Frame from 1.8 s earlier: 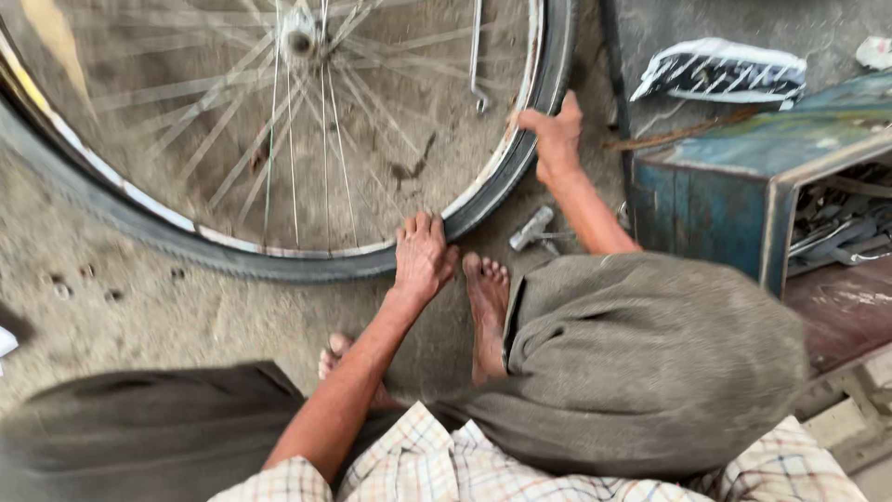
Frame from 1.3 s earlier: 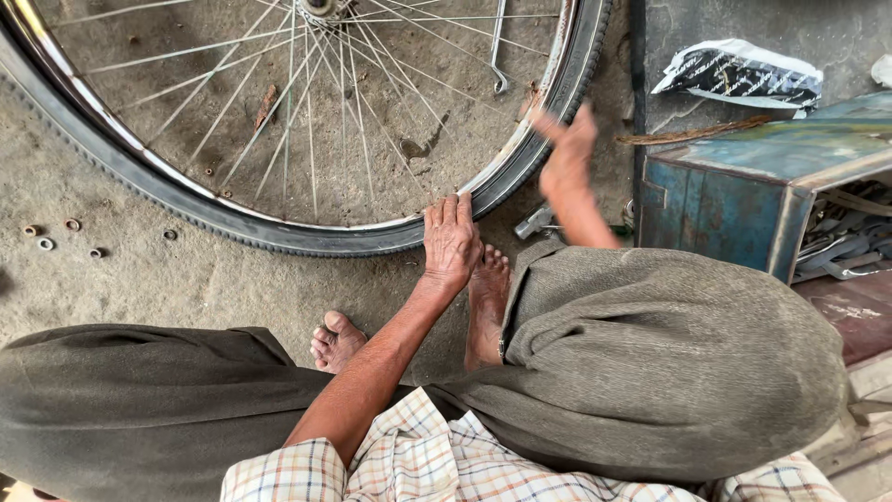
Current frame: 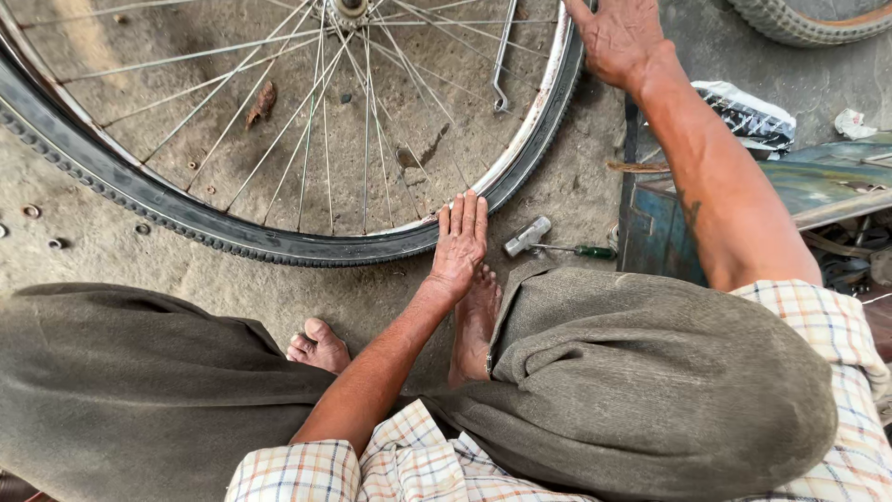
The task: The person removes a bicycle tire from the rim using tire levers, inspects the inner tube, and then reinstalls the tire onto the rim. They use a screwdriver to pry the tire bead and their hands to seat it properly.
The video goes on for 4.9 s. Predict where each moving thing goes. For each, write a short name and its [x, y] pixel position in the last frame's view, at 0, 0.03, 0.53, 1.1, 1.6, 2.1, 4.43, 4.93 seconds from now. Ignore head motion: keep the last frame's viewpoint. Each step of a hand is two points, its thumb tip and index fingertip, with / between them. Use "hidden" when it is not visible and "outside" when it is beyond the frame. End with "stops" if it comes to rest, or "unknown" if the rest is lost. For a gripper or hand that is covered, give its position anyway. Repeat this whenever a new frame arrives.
spoked bicycle wheel with tire: [348, 14] [350, 15] outside [340, 0] [340, 0] hidden outside [362, 13]
green-handled screwdriver: [580, 250] [580, 250] [580, 250] [580, 250] hidden hidden [249, 125] [244, 102]
left hand: [473, 234]/[483, 187] [474, 233]/[483, 187] [467, 237]/[481, 177] [274, 118]/[256, 66] outside unknown

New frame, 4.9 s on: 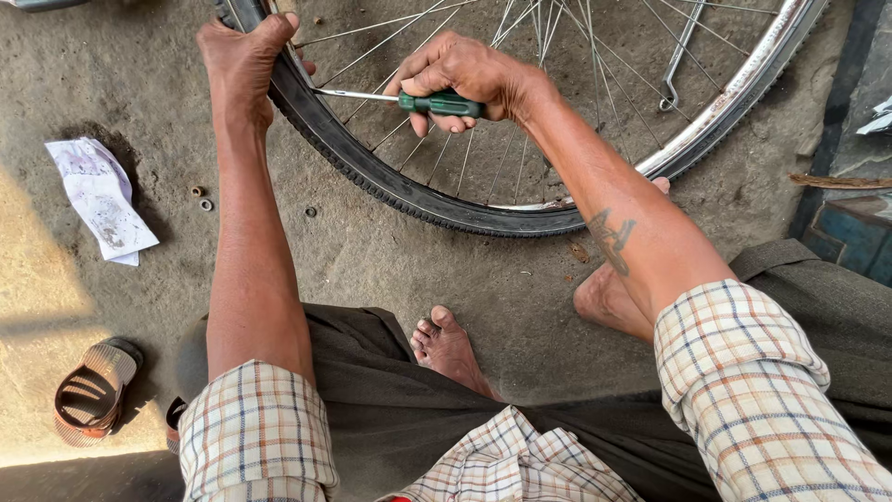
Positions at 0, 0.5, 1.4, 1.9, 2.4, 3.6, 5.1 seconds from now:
spoked bicycle wheel with tire: [551, 17] [541, 9] [543, 2] [541, 4] outside [541, 49] [543, 32]
green-handled screwdriver: [407, 100] [407, 111] [419, 135] [422, 131] [386, 170] [456, 137] [379, 180]
left hand: [290, 11]/[283, 12] [286, 19]/[281, 15] [307, 36]/[275, 32] [308, 76]/[303, 65] [308, 74]/[300, 53] [301, 2]/[222, 13] [327, 71]/[327, 65]
right hand: [412, 83]/[392, 92] [405, 109]/[389, 114] [422, 135]/[409, 136] [423, 125]/[398, 120] [375, 172]/[366, 147] [471, 158]/[458, 135] [385, 209]/[380, 169]

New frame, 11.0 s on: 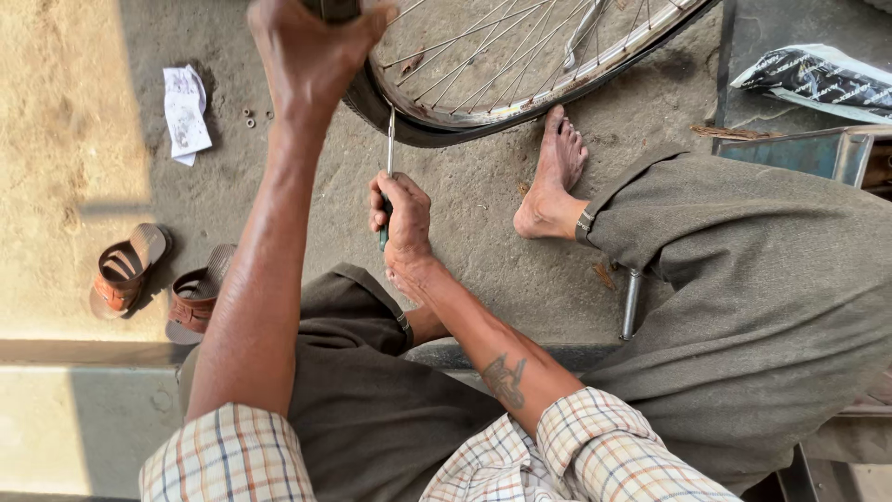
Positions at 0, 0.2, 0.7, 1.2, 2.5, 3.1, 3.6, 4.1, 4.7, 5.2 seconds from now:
spoked bicycle wheel with tire: [537, 28] [530, 38] outside outside outside outside outside outside [559, 8] [532, 31]
green-handled screwdriver: [387, 181] [385, 175] [345, 167] [391, 153] [452, 73] [451, 59] [442, 55] [452, 52] [484, 137] [503, 189]
left hand: outside/[358, 4] [377, 6]/[354, 21] [368, 47]/[348, 10] outside outside outside outside outside outside outside
right hand: [384, 170]/[375, 187] [389, 166]/[373, 186] [346, 143]/[331, 167] [383, 141]/[375, 163] [469, 83]/[458, 75] [447, 78]/[432, 63] [442, 60]/[427, 48] [436, 59]/[426, 53] [276, 164]/[259, 142] [479, 191]/[481, 185]

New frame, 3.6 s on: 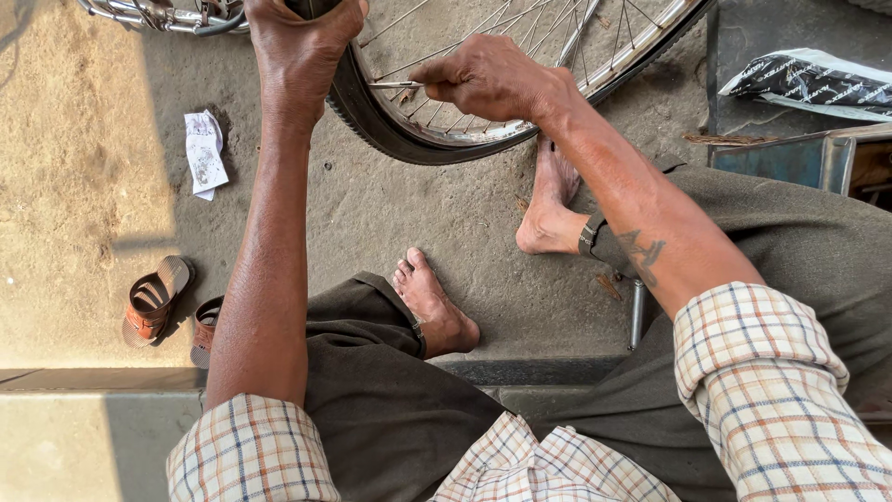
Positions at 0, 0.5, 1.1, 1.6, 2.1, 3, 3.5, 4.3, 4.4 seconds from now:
spoked bicycle wheel with tire: [544, 21] [552, 22] [528, 37] [510, 57] [484, 6] outside [472, 0] [477, 30] [477, 30]
green-handled screwdriver: [429, 85] [439, 81] [477, 158] [501, 206] [532, 173] stops
left hand: outside/[339, 35] [359, 19]/[342, 44] [389, 18]/[377, 9] [374, 11]/[363, 24] outside [484, 201]/[475, 166] [498, 194]/[486, 169] [535, 155]/[538, 115] [534, 153]/[537, 113]
right hand: [427, 91]/[413, 80] [421, 90]/[412, 85] [274, 199]/[259, 178] [477, 209]/[479, 203] [463, 192]/[470, 140] [583, 162]/[564, 139] [509, 207]/[521, 161] [521, 219]/[533, 204] [508, 220]/[525, 203]

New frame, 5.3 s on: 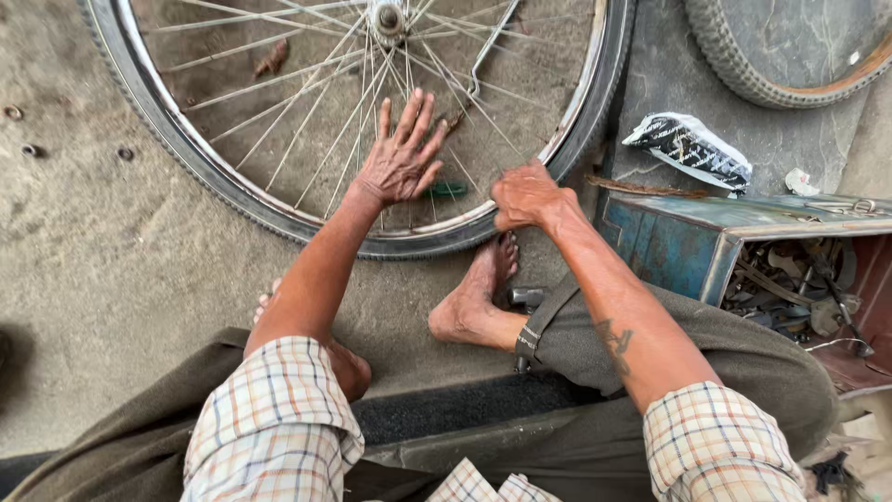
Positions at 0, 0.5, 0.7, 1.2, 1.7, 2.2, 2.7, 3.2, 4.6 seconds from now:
spoked bicycle wheel with tire: [387, 22] [411, 17] [417, 12] [389, 53] [405, 23] [386, 21] [387, 23] [397, 14] [409, 23]
left hand: [448, 163]/[452, 114] [464, 153]/[461, 113] [464, 141]/[490, 90] [434, 167]/[448, 117] [463, 147]/[477, 94] [441, 147]/[444, 86] [441, 134]/[444, 81] [407, 144]/[412, 80] [411, 153]/[405, 90]
right hand: [506, 220]/[516, 212] [407, 272]/[420, 249] [449, 251]/[454, 231] [497, 234]/[509, 222] [398, 269]/[407, 240] [558, 185]/[566, 167] [371, 292]/[382, 250] [528, 219]/[530, 203] [561, 181]/[573, 146]

